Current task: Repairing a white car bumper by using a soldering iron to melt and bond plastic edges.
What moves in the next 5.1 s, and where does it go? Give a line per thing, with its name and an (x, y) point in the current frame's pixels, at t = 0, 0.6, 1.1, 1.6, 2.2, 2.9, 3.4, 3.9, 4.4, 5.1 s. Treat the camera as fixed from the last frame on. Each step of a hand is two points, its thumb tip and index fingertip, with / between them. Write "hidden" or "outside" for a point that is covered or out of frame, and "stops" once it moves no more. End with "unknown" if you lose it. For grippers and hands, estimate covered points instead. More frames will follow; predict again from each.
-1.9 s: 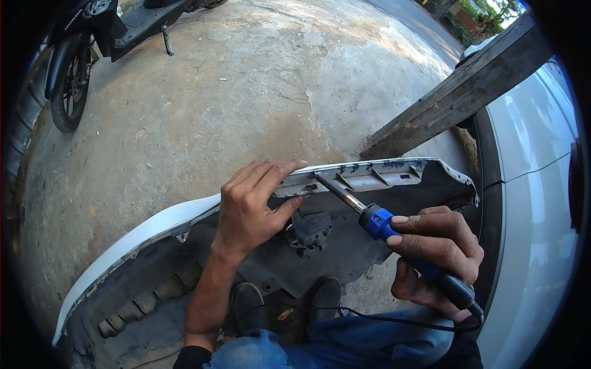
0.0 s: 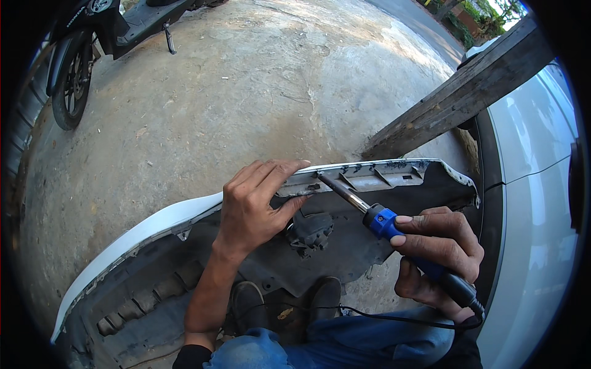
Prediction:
blue-handled soldering iron: (383, 223) (381, 226) (380, 223) (375, 233) (376, 228) stops
right hand: (395, 254)/(396, 240) (393, 263)/(393, 245) (394, 265)/(391, 248) (377, 265)/(375, 252) (385, 257)/(379, 244) (391, 255)/(378, 244) (390, 256)/(378, 245) (383, 256)/(375, 242) (389, 254)/(377, 244) (389, 254)/(378, 244)

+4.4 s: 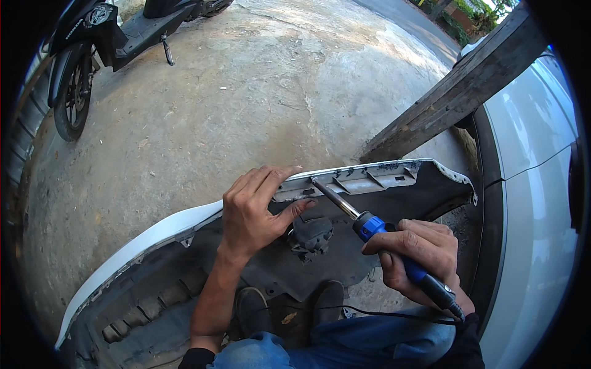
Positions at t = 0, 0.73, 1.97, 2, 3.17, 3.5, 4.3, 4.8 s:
blue-handled soldering iron: (371, 228) (371, 227) (379, 232) (378, 232) (383, 219) (384, 220) stops
right hand: (384, 254)/(371, 244) (384, 254)/(372, 244) (390, 261)/(379, 248) (389, 261)/(379, 248) (402, 236)/(387, 228) stops

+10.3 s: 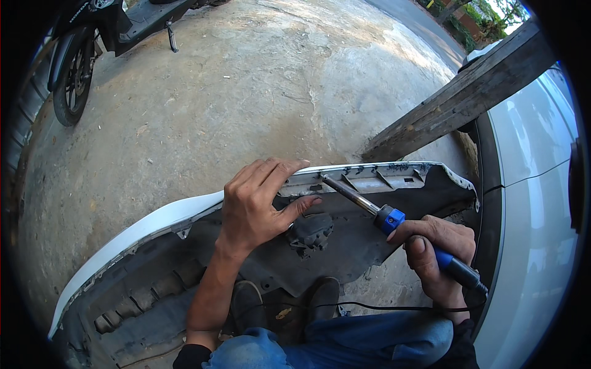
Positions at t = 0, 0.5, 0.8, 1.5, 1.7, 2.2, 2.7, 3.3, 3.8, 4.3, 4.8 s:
blue-handled soldering iron: (392, 220) (391, 219) (391, 221) (391, 220) (390, 220) (391, 219) (392, 219) (407, 224) (398, 212) stops
right hand: (406, 242)/(394, 233) (406, 240)/(394, 230) (405, 241)/(396, 231) (406, 238)/(395, 229) (407, 239)/(394, 230) (409, 239)/(395, 228) (408, 238)/(396, 227) (432, 245)/(412, 238) (422, 230)/(401, 224) (426, 226)/(405, 225) (427, 228)/(405, 224)

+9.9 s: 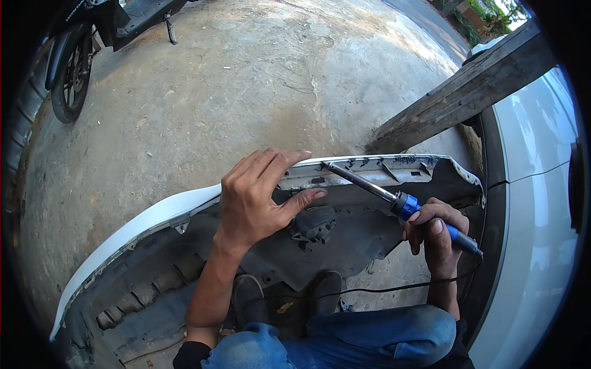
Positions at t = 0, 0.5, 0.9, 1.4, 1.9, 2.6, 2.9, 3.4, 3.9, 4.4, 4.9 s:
blue-handled soldering iron: (405, 207) (406, 207) (460, 200) (484, 240) (461, 259) (392, 285) (393, 283) (411, 295) stops
left hand: (321, 194)/(306, 156) (320, 194)/(305, 158) (319, 200)/(303, 155) (305, 157)/(296, 154) (317, 178)/(302, 142) (314, 226)/(315, 213) (339, 182)/(346, 186) (310, 173)/(324, 185) (317, 172)/(325, 192) (314, 173)/(321, 193) (309, 174)/(316, 196)
right hand: (437, 225)/(412, 220) (436, 224)/(410, 217) (476, 227)/(452, 212) (459, 263)/(484, 247) (450, 268)/(455, 260) (382, 290)/(389, 289) (382, 288)/(392, 289) (450, 223)/(442, 210) (366, 172)/(346, 179) (365, 173)/(346, 180) (383, 171)/(367, 176)

